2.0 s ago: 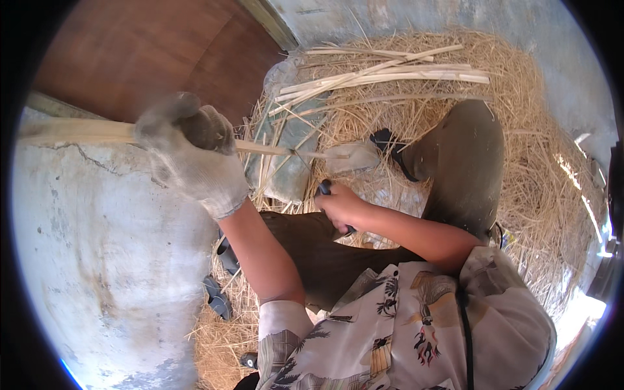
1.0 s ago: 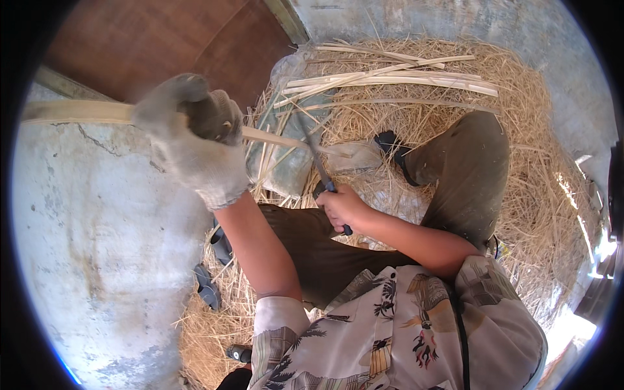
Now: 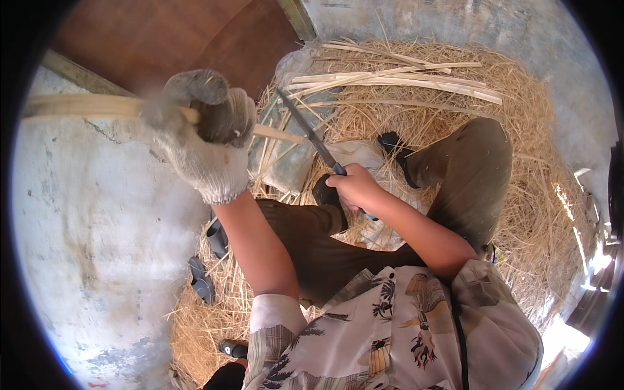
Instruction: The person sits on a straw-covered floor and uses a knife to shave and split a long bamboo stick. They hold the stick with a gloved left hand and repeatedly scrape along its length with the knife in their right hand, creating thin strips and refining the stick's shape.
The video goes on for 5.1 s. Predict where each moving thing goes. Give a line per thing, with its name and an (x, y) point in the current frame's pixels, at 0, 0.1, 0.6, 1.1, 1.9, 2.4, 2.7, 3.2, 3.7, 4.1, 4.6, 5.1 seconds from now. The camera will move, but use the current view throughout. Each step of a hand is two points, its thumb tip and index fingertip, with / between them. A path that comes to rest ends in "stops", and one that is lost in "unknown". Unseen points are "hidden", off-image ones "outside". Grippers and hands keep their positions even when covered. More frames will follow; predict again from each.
long bamboo strip: (262, 131) (260, 133) (268, 130) (267, 130) (260, 129) (262, 128) (261, 128) (247, 141) (249, 133) (250, 135) (248, 141) (273, 144)
long dark-handled knife: (317, 142) (317, 130) (324, 125) (330, 153) (330, 150) (336, 160) (344, 131) (383, 122) (370, 119) (344, 126) (352, 127) (342, 114)
left hand: (133, 115)/(198, 83) (132, 127)/(194, 92) (139, 127)/(200, 92) (134, 125)/(203, 82) (128, 133)/(196, 94) (130, 141)/(202, 107) (127, 144)/(200, 109) (109, 177)/(175, 160) (108, 155)/(182, 114) (117, 153)/(185, 102) (115, 188)/(199, 135) (177, 99)/(239, 94)
right hand: (329, 181)/(338, 190) (328, 169)/(338, 182) (325, 172)/(338, 181) (329, 167)/(341, 179) (331, 182)/(343, 191) (334, 181)/(345, 194) (329, 170)/(342, 183) (346, 155)/(353, 168) (343, 153)/(353, 169) (334, 165)/(351, 181) (338, 166)/(348, 177) (332, 165)/(343, 177)

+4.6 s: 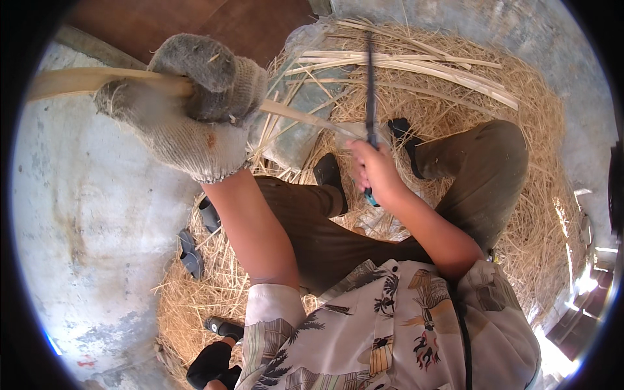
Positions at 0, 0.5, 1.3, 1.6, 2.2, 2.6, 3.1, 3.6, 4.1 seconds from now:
long bamboo strip: (270, 107) (291, 115) (297, 108) (285, 105) (314, 108) (314, 111) (300, 84) (314, 80) (335, 85)
long dark-handled knife: (371, 107) (362, 92) (352, 136) (410, 104) (355, 135) (364, 141) (350, 141) (377, 139) (394, 113)
left hand: (92, 164)/(205, 94) (180, 55)/(257, 53) (112, 123)/(205, 107) (106, 145)/(198, 121) (123, 144)/(228, 110) (128, 132)/(215, 109) (117, 64)/(201, 57) (116, 71)/(225, 44) (144, 58)/(243, 19)
right hand: (351, 147)/(361, 160) (346, 145)/(356, 160) (345, 162)/(361, 174) (373, 132)/(378, 150) (346, 173)/(359, 180) (350, 162)/(356, 171) (342, 172)/(355, 179) (359, 146)/(361, 158) (356, 149)/(367, 164)

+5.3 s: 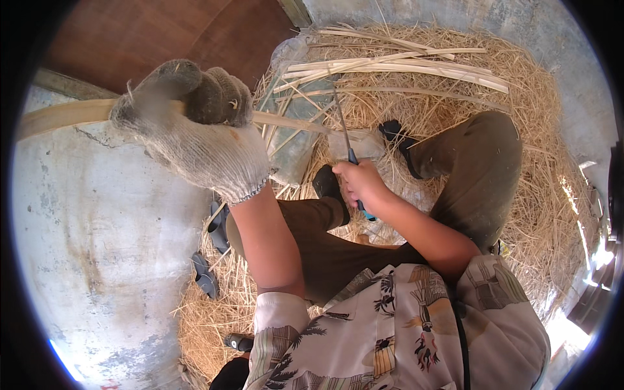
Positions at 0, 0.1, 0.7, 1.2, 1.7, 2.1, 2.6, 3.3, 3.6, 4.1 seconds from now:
long bamboo strip: (261, 117) (261, 117) (268, 115) (255, 111) (261, 111) (251, 119) (242, 116) stops
long dark-handled knife: (347, 139) (344, 117) (346, 152) (351, 155) (351, 146) (328, 143) (342, 157) (344, 162) (319, 165) (350, 172)
left hand: (112, 114)/(181, 66) (114, 110)/(174, 67) (124, 96)/(199, 83) (120, 95)/(183, 86) (127, 88)/(187, 81) (108, 105)/(175, 83) (107, 100)/(165, 91) (119, 86)/(177, 101) (117, 91)/(179, 102) (123, 84)/(178, 104)
right hand: (335, 167)/(353, 177) (337, 166)/(353, 179) (337, 180)/(345, 188) (344, 175)/(351, 187) (351, 170)/(356, 182) (335, 175)/(342, 180) (342, 180)/(350, 185) (341, 185)/(348, 199) (334, 174)/(338, 182) (349, 186)/(356, 201)

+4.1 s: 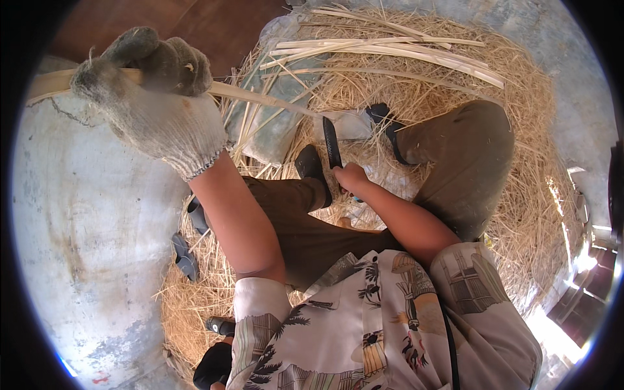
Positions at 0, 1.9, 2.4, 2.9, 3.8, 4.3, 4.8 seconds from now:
long bamboo strip: (221, 89) (205, 116) (201, 107) (207, 107) (198, 111) stops
long dark-handled knife: (333, 153) (321, 128) (324, 142) (319, 137) (337, 123) (354, 115) (340, 117)
left hand: (93, 53)/(151, 72) (84, 119)/(143, 80) (62, 119)/(136, 115) (67, 129)/(136, 90) (75, 136)/(122, 104) (81, 129)/(109, 94) (68, 130)/(132, 123)
right hand: (332, 168)/(339, 183) (326, 146)/(335, 149) (330, 160)/(338, 154) (322, 154)/(329, 153) (342, 143)/(351, 138) (350, 135)/(359, 136) (338, 137)/(347, 140)

